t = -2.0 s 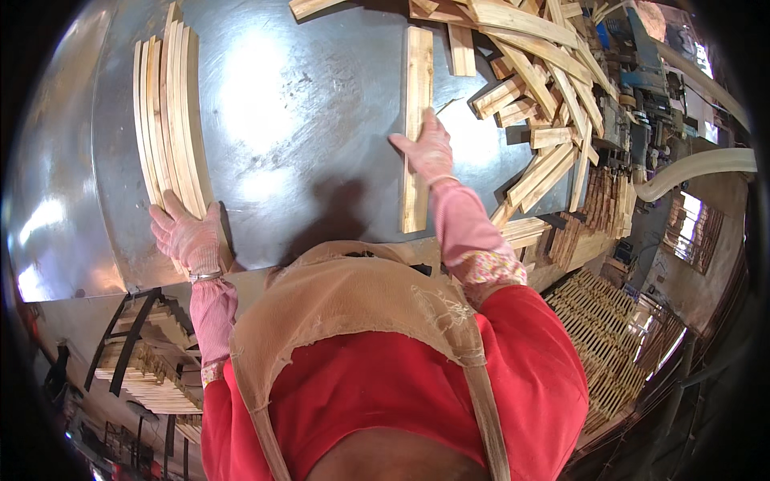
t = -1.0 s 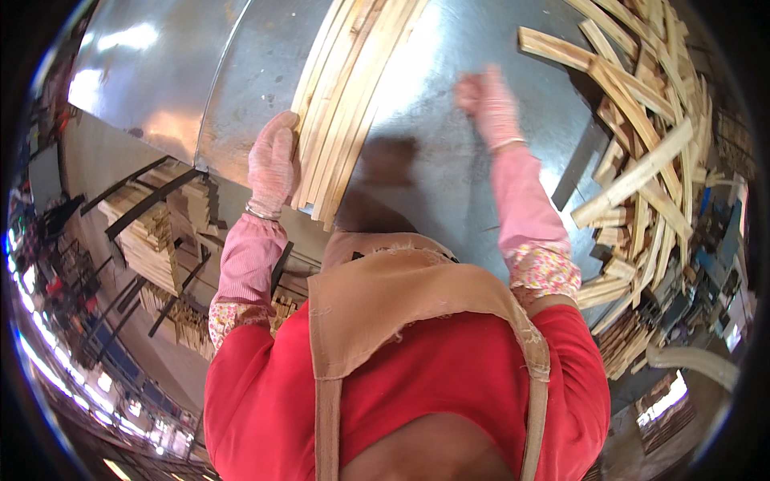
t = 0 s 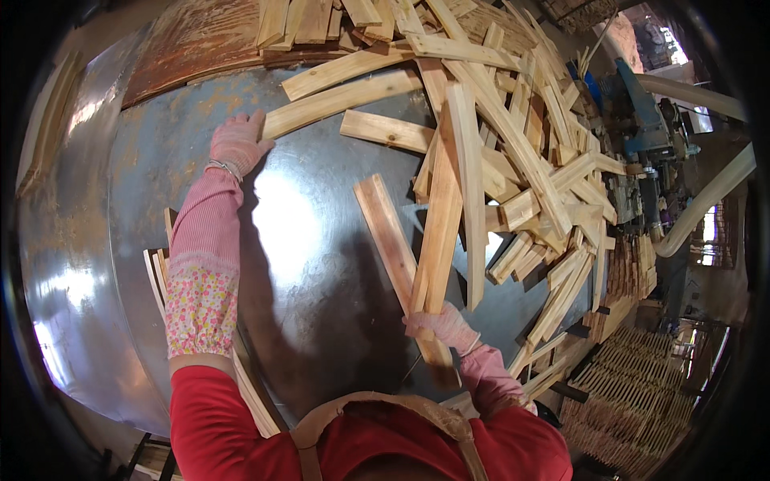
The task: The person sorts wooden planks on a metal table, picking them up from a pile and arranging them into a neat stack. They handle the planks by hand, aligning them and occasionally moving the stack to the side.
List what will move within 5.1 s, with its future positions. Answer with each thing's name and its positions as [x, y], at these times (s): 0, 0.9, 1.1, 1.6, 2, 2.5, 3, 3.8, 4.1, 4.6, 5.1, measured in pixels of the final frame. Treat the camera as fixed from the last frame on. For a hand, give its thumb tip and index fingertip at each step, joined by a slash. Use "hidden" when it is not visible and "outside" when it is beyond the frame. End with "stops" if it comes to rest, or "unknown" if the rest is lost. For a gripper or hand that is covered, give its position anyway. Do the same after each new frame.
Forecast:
reddish wooden plank: [403, 277] [283, 338] [295, 374] [170, 377] [157, 385] [157, 385] [157, 385] [157, 385] hidden hidden hidden
tan wooden plank: [440, 216] [346, 346] [307, 382] [248, 398] hidden hidden hidden hidden hidden hidden hidden
long pale wooden plank: [337, 100] [286, 272] [293, 311] [244, 356] hidden hidden hidden hidden hidden hidden hidden
light wooden plank: [469, 192] [469, 192] [469, 192] [469, 192] [398, 184] [259, 361] [261, 364] hidden hidden hidden hidden
curved wooden plank: hidden hidden hidden hidden hidden [209, 333] [194, 328] [163, 342] [151, 349] [169, 383] [169, 383]
knotted wooden plank: hidden hidden hidden hidden hidden hidden hidden hidden [528, 152] [465, 271] [285, 304]
pale wooden plank: hidden hidden hidden hidden hidden hidden hidden [559, 266] [559, 266] [559, 266] [520, 285]
left hand: [276, 143]/[261, 117] [292, 347]/[297, 333] [306, 375]/[318, 362] [189, 406]/[190, 395] [203, 380]/[184, 369] [224, 384]/[196, 369] [238, 394]/[214, 387] [194, 408]/[167, 399] [185, 394]/[154, 386] [416, 334]/[406, 310] [302, 384]/[272, 370]
right hand: [415, 315]/[410, 307] [333, 301]/[340, 277] [298, 328]/[294, 306] [254, 386]/[261, 350] [424, 235]/[450, 201] [240, 317]/[242, 297] [153, 278]/[158, 236] [365, 167]/[384, 128] [500, 159]/[515, 137] [450, 307]/[446, 292] [491, 290]/[497, 268]

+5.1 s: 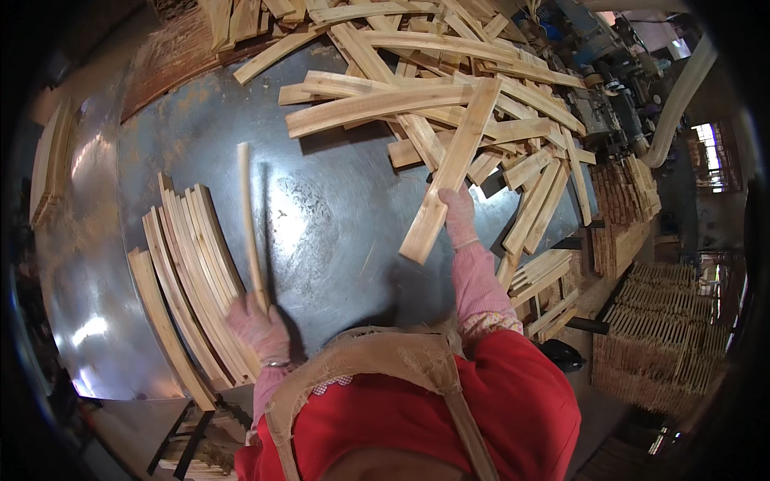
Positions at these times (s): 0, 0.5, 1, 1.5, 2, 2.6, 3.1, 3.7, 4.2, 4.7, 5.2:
knotted wooden plank: [250, 228] [235, 271] [235, 271] hidden hidden hidden hidden hidden hidden hidden hidden
pale wooden plank: [451, 168] [277, 233] [250, 235] [237, 259] hidden hidden hidden hidden hidden hidden hidden
small bunch of wooden planks: [379, 106] [379, 106] [354, 92] [284, 233] [254, 249] [237, 260] hidden hidden hidden hidden hidden
bundle of curved planks: hidden hidden hidden hidden hidden hidden [157, 309] [164, 327] stops
curved knotted plank: hidden hidden hidden hidden hidden hidden [394, 60] [265, 170] [290, 185] [254, 245] [236, 244]
light wooden plank: hidden hidden hidden hidden hidden hidden hidden [346, 96] [338, 147] [265, 238] [243, 231]
tan wooden plank: hidden hidden hidden hidden hidden hidden hidden [394, 50] [394, 50] [327, 75] [276, 161]
left hand: [275, 306]/[247, 293] [310, 260]/[299, 261] [261, 301]/[248, 295] [292, 264]/[279, 259] [304, 321]/[274, 305] [246, 350]/[234, 334] [185, 335]/[176, 327] [323, 182]/[339, 178] [301, 224]/[284, 212] [288, 323]/[270, 296] [294, 209]/[297, 207]
right hand: [438, 192]/[443, 174] [351, 179]/[353, 140] [389, 124]/[391, 82] [288, 232]/[288, 228] [257, 259]/[260, 257] [258, 265]/[272, 241] [380, 133]/[385, 98] [374, 162]/[385, 120] [329, 174]/[346, 166] [333, 106]/[330, 88] [319, 101]/[335, 103]

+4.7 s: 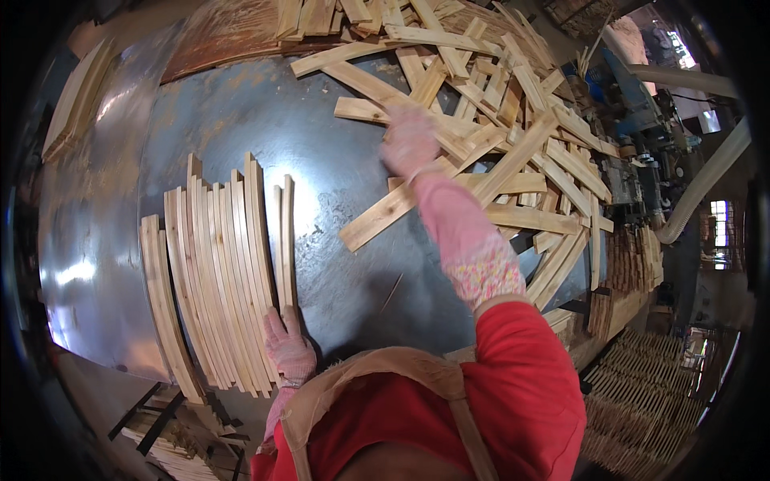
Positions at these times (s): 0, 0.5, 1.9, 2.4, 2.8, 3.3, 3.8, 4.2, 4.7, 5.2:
stack of aligned wooden planks: [219, 283] [219, 283] [219, 283] [219, 283] [219, 283] [219, 283] [219, 283] [219, 283] [267, 281] [260, 280]
curved knotted plank: [278, 253] [261, 249] hidden hidden hidden hidden hidden hidden hidden hidden
light wooden plank: [289, 247] [272, 238] hidden hidden hidden hidden hidden hidden hidden hidden
tan wooden plank: [391, 99] [321, 175] [264, 232] hidden hidden hidden hidden hidden hidden hidden
wide knotted plank: [415, 192] [415, 192] [394, 196] [293, 241] [295, 245] hidden hidden hidden hidden hidden
flat wooden plank: hidden hidden [511, 168] [484, 200] [374, 241] [301, 238] hidden hidden hidden hidden
flat wooden plank: [511, 162] [511, 162] [511, 162] [511, 162] [502, 213] [403, 253] [320, 246] [303, 229] hidden hidden
left hand: [298, 337]/[285, 308] [331, 229]/[332, 225] [297, 284]/[280, 271] [301, 283]/[279, 264] [388, 263]/[381, 262] [371, 291]/[345, 263] [316, 301]/[298, 285] [313, 299]/[279, 285] [194, 303]/[177, 304] [207, 302]/[189, 299]
right hand: [393, 133]/[394, 114] [379, 125]/[393, 129] [359, 224]/[363, 223] [464, 206]/[493, 194] [436, 240]/[462, 225] [377, 310]/[373, 281] [484, 194]/[488, 176] [492, 234]/[492, 198] [317, 243]/[329, 234] [339, 266]/[350, 247]

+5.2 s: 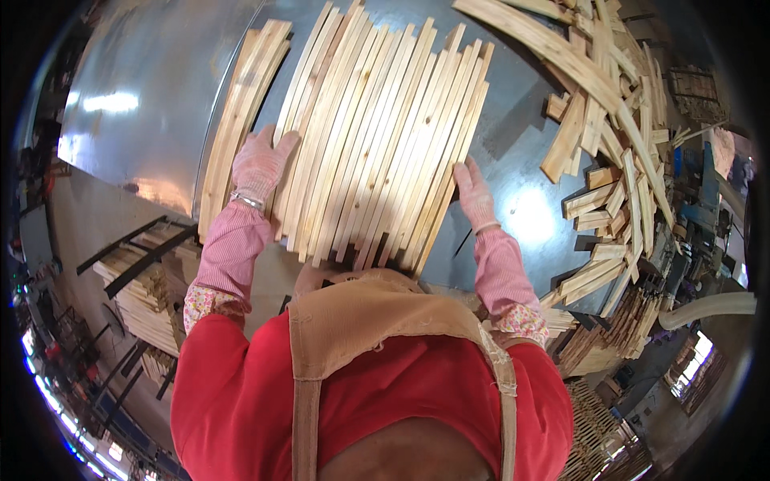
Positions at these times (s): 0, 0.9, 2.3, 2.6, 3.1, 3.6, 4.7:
stack of aligned wooden planks: [379, 138] [390, 74] [344, 147] [260, 116] [224, 109] stops
bundle of curved planks: [238, 114] [238, 114] [233, 98] [184, 77] [173, 68] [165, 104] [142, 125]
bark-edged wooden plank: hidden hidden hidden hidden [248, 97] [217, 106] [250, 124]
left hand: [294, 136]/[265, 128] [282, 54]/[291, 12] [236, 171]/[202, 148] [183, 141]/[162, 123] [170, 135]/[149, 116] [168, 139]/[149, 123] [178, 215]/[161, 208]
right hand: [459, 166]/[466, 156] [531, 98]/[540, 77] [417, 178]/[422, 165] [317, 151]/[331, 134] [264, 24]/outside outside [205, 156]/[213, 146]

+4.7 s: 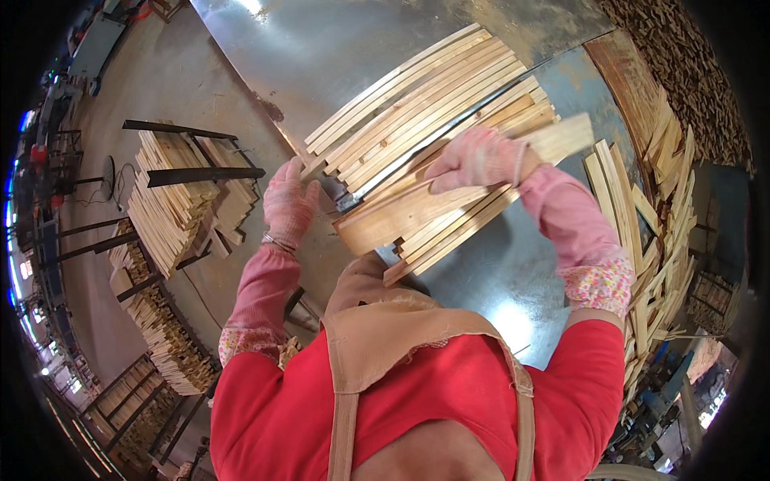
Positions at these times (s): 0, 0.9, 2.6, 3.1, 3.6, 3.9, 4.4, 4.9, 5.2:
bark-edged wooden plank: [463, 180] [543, 122] [596, 402] [522, 446] [596, 367] [672, 298] hidden hidden hidden
long pale wooden plank: hidden hidden hidden hidden hidden hidden [616, 222] [566, 329] [567, 336]
left hand: [316, 184]/[299, 161] [420, 189]/[395, 195] [530, 289]/[527, 283] [536, 338]/[544, 320] [517, 357]/[517, 341] [498, 329]/[504, 321] [496, 297]/[491, 297] [514, 334]/[505, 326] [513, 346]/[533, 320]
right hand: [437, 188]/[435, 177] [586, 213]/[623, 185] [539, 432]/[549, 439] [492, 450]/[494, 458] [543, 409]/[550, 403] [641, 316]/[643, 308] [628, 267]/[639, 260] [570, 338]/[585, 323] [604, 346]/[617, 354]

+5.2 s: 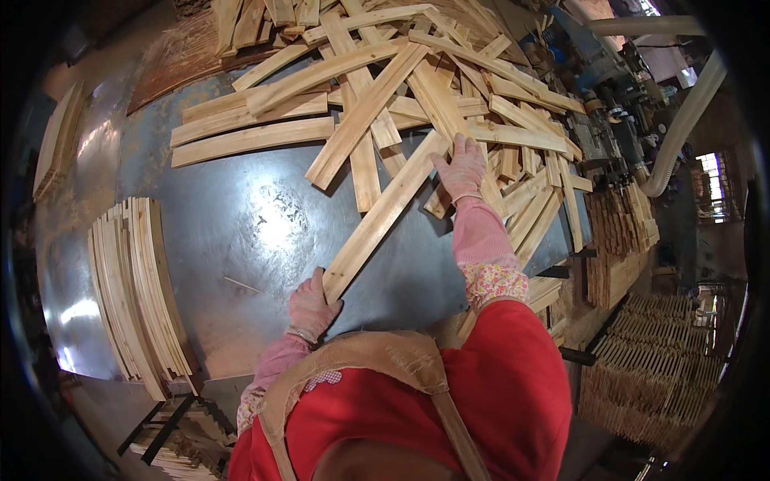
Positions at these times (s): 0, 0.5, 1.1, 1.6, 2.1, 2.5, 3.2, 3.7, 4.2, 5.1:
long pale wooden plank: [385, 214] [179, 272] [175, 295] hidden hidden hidden hidden hidden hidden hidden
pair of wooden planks: [451, 126] [439, 160] [254, 231] [179, 285] [179, 286] hidden hidden hidden hidden hidden
long wooden plank: [253, 139] [253, 139] [253, 139] [253, 139] [223, 172] [211, 241] [192, 301] hidden hidden hidden
bunch of long wooden planks: [250, 113] [250, 113] [250, 113] [250, 113] [250, 113] [240, 110] [220, 248] [180, 291] [174, 294] [174, 294]
pale knotted plank: hidden hidden hidden hidden hidden hidden hidden [179, 293] [149, 246] [215, 271]
left hand: [338, 302]/[315, 269] [206, 343]/[188, 345] [251, 270]/[250, 267] [209, 336]/[189, 319] [242, 251]/[238, 242] [240, 276]/[234, 273] [236, 303]/[241, 299] [202, 342]/[178, 333] [173, 331]/[162, 322] [202, 283]/[226, 284]
right hand: [432, 156]/[463, 134] [442, 175]/[452, 157] [264, 237]/[269, 237] [206, 266]/[205, 247] [245, 176]/[256, 162] [272, 118]/[273, 85] [221, 267]/[242, 259] [166, 206]/[173, 195] [125, 198]/[151, 161] [197, 220]/[219, 201]

